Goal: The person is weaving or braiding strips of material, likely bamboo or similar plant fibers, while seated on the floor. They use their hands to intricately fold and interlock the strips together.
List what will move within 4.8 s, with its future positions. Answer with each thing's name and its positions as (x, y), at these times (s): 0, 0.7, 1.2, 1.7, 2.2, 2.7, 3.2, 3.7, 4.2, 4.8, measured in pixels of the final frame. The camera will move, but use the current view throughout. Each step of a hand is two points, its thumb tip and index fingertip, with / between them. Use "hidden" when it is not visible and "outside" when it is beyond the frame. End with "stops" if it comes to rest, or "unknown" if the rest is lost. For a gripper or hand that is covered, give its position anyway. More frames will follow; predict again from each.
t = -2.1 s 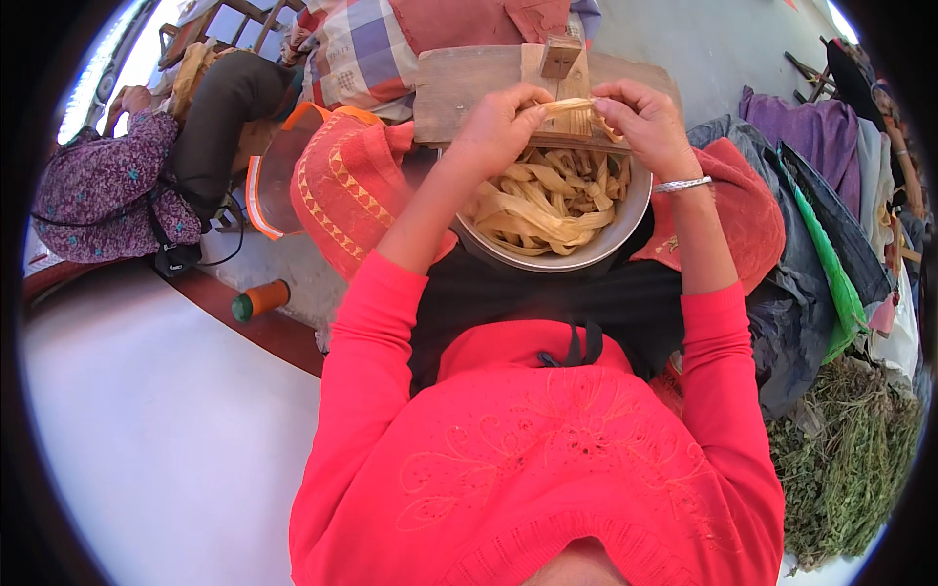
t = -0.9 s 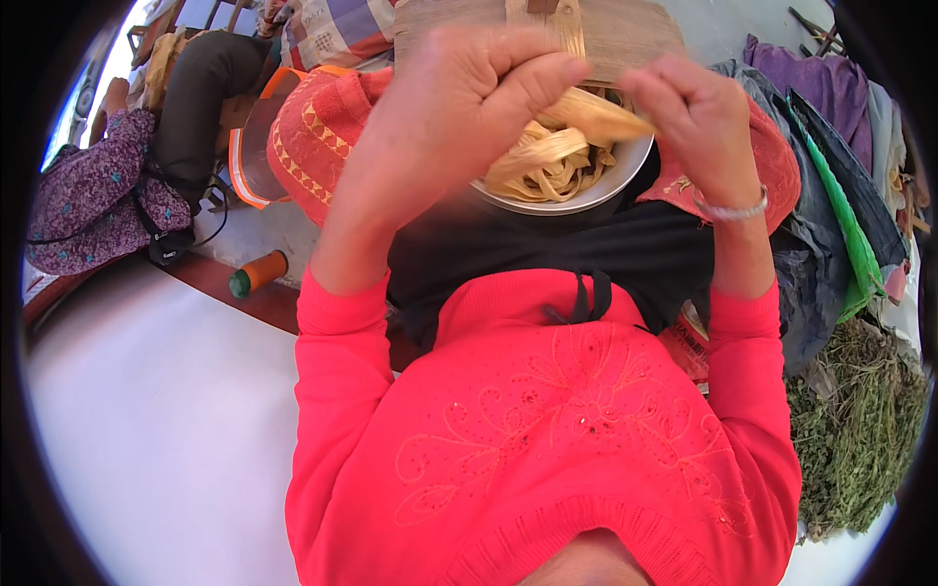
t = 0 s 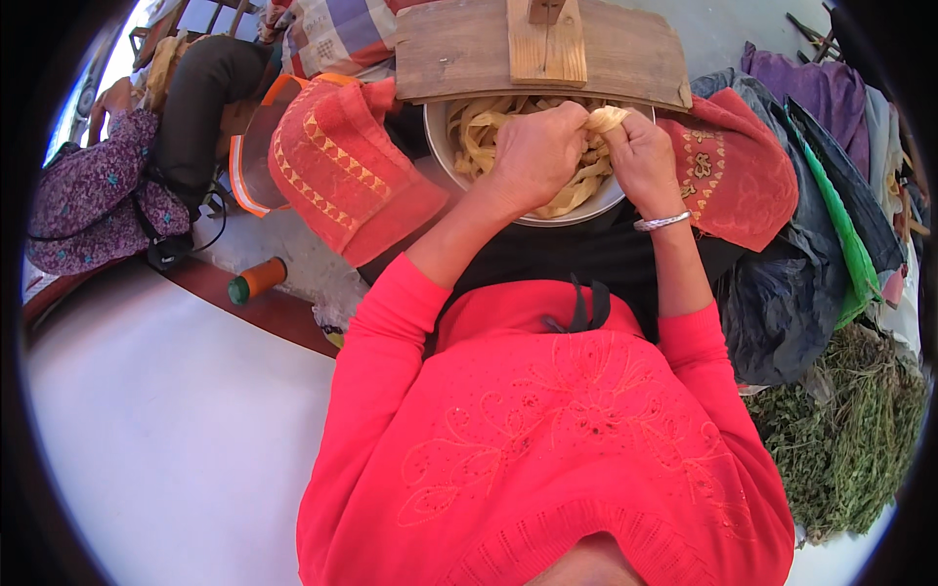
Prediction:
long pale yellow strip: (602, 120) (602, 139) (597, 120) (592, 107) (579, 93) (550, 56) (542, 62) (598, 147) (648, 155) hidden
left hand: (583, 123)/(581, 121) (586, 143)/(597, 125) (595, 113)/(587, 115) (564, 128)/(563, 120) (550, 94)/(546, 91) (529, 54)/(535, 53) (524, 54)/(516, 50) (601, 117)/(606, 134) (678, 110)/(646, 108) unknown
right hand: (601, 119)/(598, 117) (602, 132)/(582, 136) (602, 125)/(597, 120) (658, 76)/(647, 62) (615, 99)/(613, 96) (584, 51)/(579, 50) (575, 65)/(574, 63) (603, 81)/(618, 93) (655, 99)/(659, 110) unknown

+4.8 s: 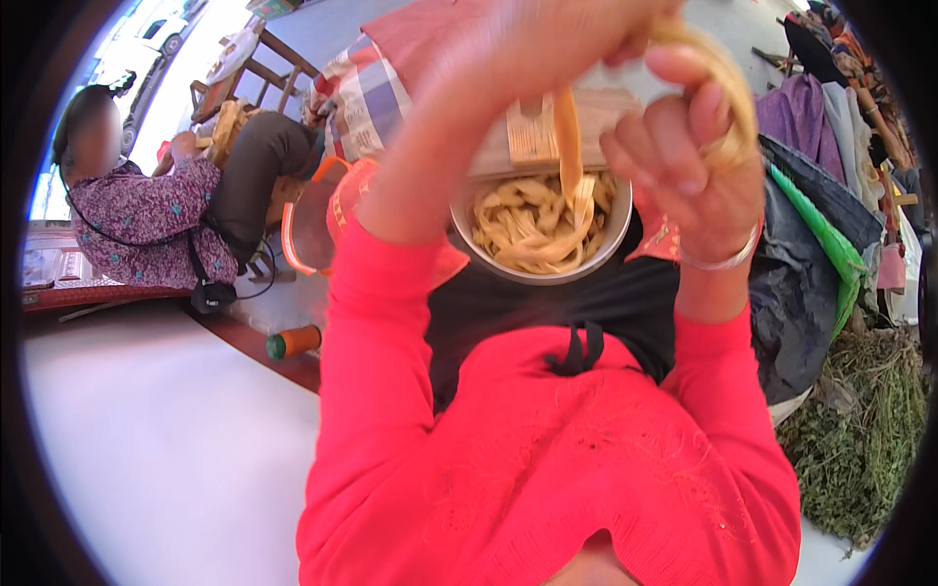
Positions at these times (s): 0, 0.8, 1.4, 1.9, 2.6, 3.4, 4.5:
long pale yellow strip: (703, 66) (586, 186) (574, 175) (567, 196) (571, 190) (539, 136) (565, 231)
left hand: (677, 1)/(677, 31) (565, 194)/(570, 185) (568, 172)/(562, 178) (553, 202)/(545, 198) (555, 188)/(550, 192) (518, 133)/(522, 134) (561, 165)/(568, 192)
right hand: (721, 103)/(632, 68) (582, 186)/(575, 186) (574, 186)/(574, 178) (595, 168)/(587, 155) (592, 185)/(580, 178) (566, 127)/(561, 127) (562, 221)/(550, 231)

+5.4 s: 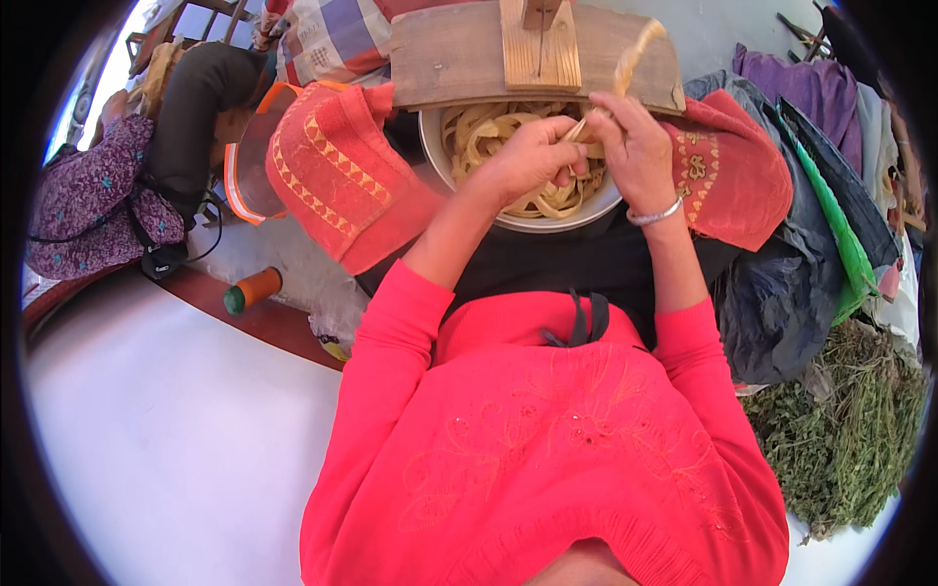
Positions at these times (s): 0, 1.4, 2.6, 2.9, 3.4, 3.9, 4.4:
long pale yellow strip: (575, 132) (602, 145) (599, 137) (597, 124) (586, 137) (581, 112) (573, 96)
left hand: (586, 143)/(593, 148) (580, 147)/(574, 158) (585, 146)/(592, 124) (594, 138)/(590, 112) (573, 139)/(584, 140) (562, 121)/(556, 103) (570, 98)/(559, 96)
right hand: (588, 117)/(594, 105) (644, 129)/(606, 149) (595, 126)/(576, 132) (588, 131)/(575, 123) (591, 106)/(590, 103) (601, 118)/(614, 121) (592, 83)/(579, 84)

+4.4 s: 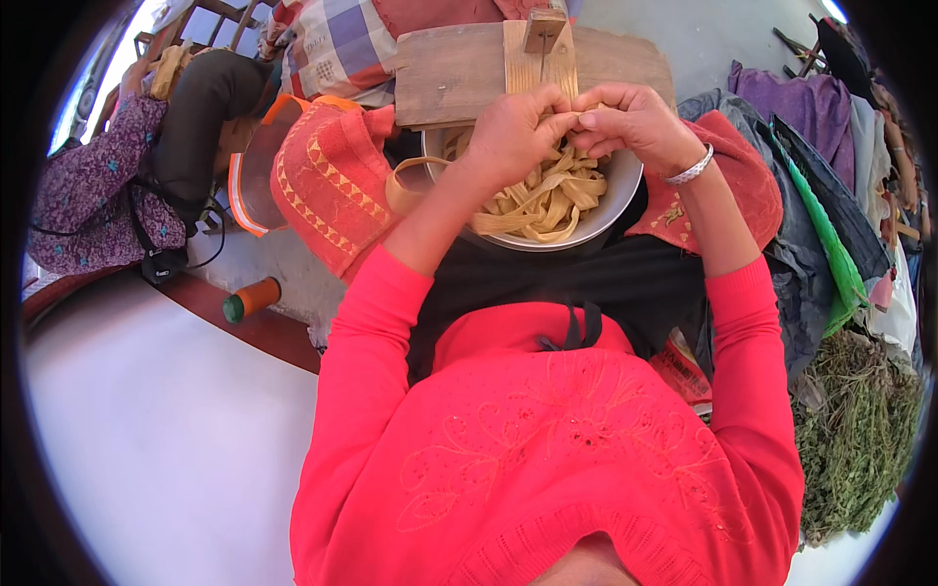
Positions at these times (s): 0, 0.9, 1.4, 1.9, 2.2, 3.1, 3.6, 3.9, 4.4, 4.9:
long pale yellow strip: (575, 120) (539, 76) (549, 112) (593, 156) (602, 101) (578, 140) stops
left hand: (571, 123)/(561, 120) (513, 71)/(514, 74) (542, 95)/(543, 103) (570, 98)/(571, 125) (604, 129)/(616, 130) (581, 148)/(582, 126) (569, 153)/(577, 163) (563, 148)/(558, 136) (572, 135)/(568, 123) (568, 138)/(563, 138)
right hand: (592, 108)/(580, 108) (568, 76)/(569, 76) (561, 94)/(567, 92) (587, 162)/(566, 166) (602, 100)/(593, 76) (576, 136)/(560, 125) (601, 102)/(595, 98) (591, 103)/(577, 99) (596, 120)/(581, 121) (607, 126)/(596, 122)

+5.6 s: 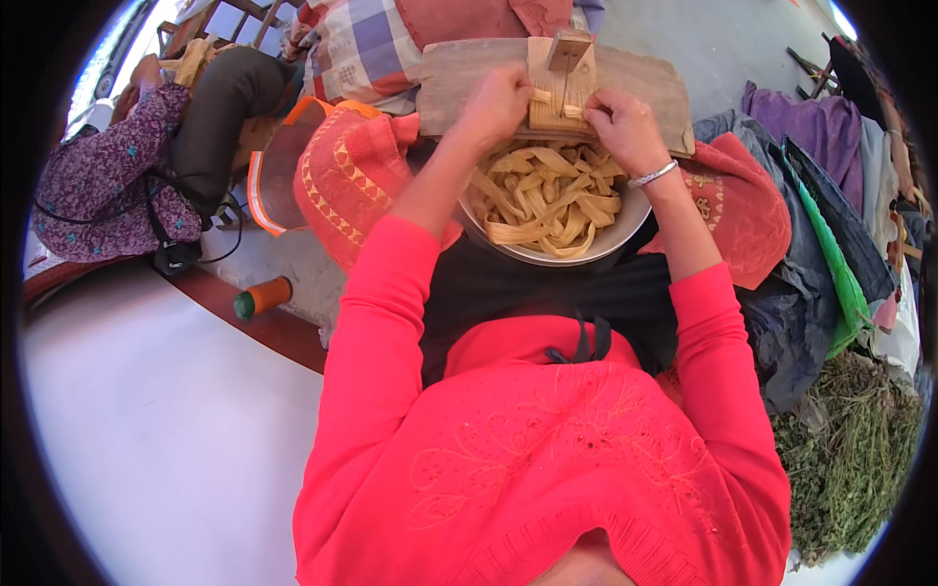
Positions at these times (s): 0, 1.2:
long pale yellow strip: (539, 97) (608, 130)
left hand: (530, 89)/(523, 88) (606, 164)/(614, 151)
right hand: (593, 111)/(593, 105) (612, 132)/(605, 116)

